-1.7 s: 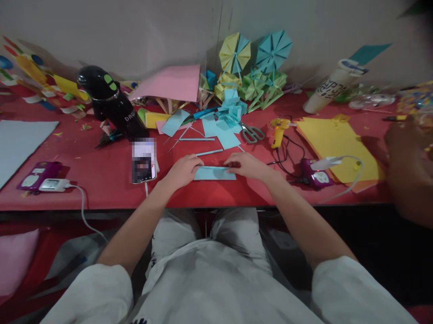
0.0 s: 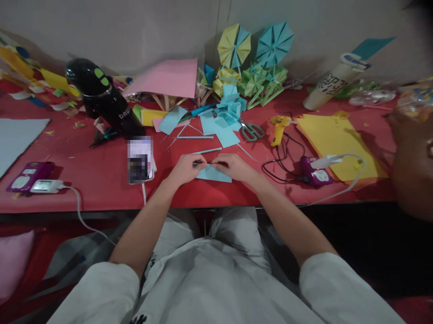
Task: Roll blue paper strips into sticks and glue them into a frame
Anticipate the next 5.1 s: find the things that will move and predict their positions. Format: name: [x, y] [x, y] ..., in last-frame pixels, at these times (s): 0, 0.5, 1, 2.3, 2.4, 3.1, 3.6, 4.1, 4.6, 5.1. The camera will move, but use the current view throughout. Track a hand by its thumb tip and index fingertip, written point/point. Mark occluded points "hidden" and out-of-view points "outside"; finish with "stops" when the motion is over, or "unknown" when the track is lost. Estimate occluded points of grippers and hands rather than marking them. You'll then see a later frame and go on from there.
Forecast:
left hand: [206, 164]/[207, 167] [208, 167]/[208, 169] [209, 169]/[209, 170] [201, 166]/[202, 169] [201, 166]/[202, 170] [204, 167]/[205, 169] [204, 167]/[208, 168] [197, 168]/[203, 169] stops
right hand: [213, 165]/[210, 167] [213, 167]/[211, 170] [216, 167]/[213, 172] [218, 165]/[216, 170] [218, 165]/[217, 170] [220, 167]/[217, 169] [217, 166]/[214, 169] [222, 165]/[218, 168] stops

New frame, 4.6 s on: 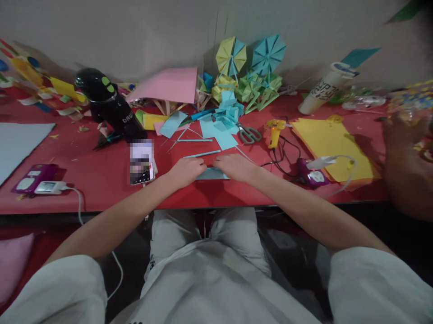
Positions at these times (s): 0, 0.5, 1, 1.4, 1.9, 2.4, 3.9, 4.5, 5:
left hand: [198, 169]/[201, 172] [196, 168]/[199, 171] [198, 172]/[199, 174] [199, 179]/[202, 171] [209, 187]/[205, 169] [211, 185]/[207, 170] [200, 168]/[204, 170] stops
right hand: [221, 166]/[215, 167] [220, 167]/[216, 168] [221, 169]/[216, 169] [221, 172]/[217, 172] [218, 179]/[216, 170] [220, 174]/[218, 171] [223, 166]/[218, 168] [221, 161]/[216, 163] [223, 165]/[219, 165]

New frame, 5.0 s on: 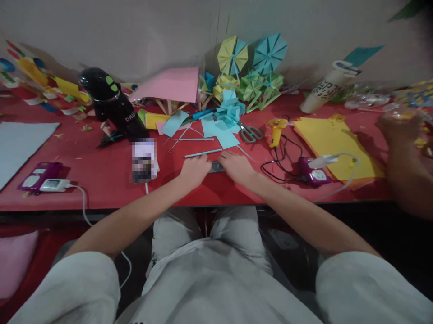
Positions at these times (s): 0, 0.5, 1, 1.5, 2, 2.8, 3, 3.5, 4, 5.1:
left hand: [203, 166]/[205, 167] [203, 163]/[205, 165] [203, 169]/[205, 166] [207, 174]/[206, 164] [201, 163]/[203, 165] [203, 161]/[206, 162] [203, 163]/[206, 165] [205, 162]/[207, 164] stops

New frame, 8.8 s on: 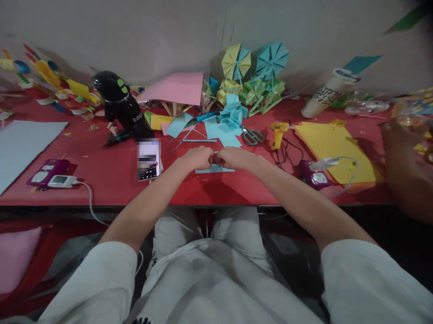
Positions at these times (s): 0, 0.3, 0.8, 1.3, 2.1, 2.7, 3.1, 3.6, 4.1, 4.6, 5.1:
left hand: [206, 166]/[210, 165] [207, 165]/[210, 164] [207, 163]/[210, 164] [204, 164]/[210, 164] [205, 163]/[207, 165] [207, 165]/[209, 167] [211, 165]/[211, 169] [206, 171]/[208, 168] [214, 182]/[210, 165] stops
right hand: [223, 163]/[220, 166] [223, 164]/[219, 166] [222, 164]/[220, 167] [227, 163]/[224, 165] [228, 164]/[225, 166] [229, 164]/[227, 167] [228, 167]/[225, 169] [230, 173]/[223, 166] [223, 177]/[223, 166] [219, 178]/[219, 165] [220, 179]/[217, 166]

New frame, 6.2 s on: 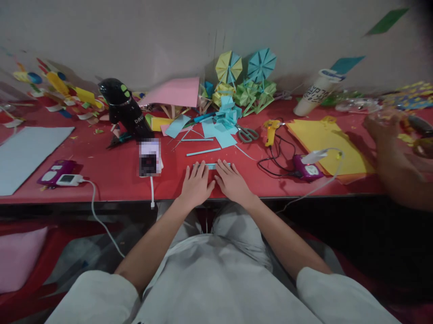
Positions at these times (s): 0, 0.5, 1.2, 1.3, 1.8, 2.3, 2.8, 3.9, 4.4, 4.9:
left hand: [213, 181]/[208, 167] [212, 181]/[208, 168] [213, 181]/[208, 168] [214, 181]/[208, 168] [204, 171]/[205, 171] [201, 165]/[207, 164] stops
right hand: [217, 176]/[214, 165] [218, 177]/[213, 168] [220, 166]/[215, 164] [220, 163]/[216, 164] [220, 164]/[217, 165] [222, 163]/[218, 165] [221, 163]/[217, 166] [224, 163]/[219, 167] stops

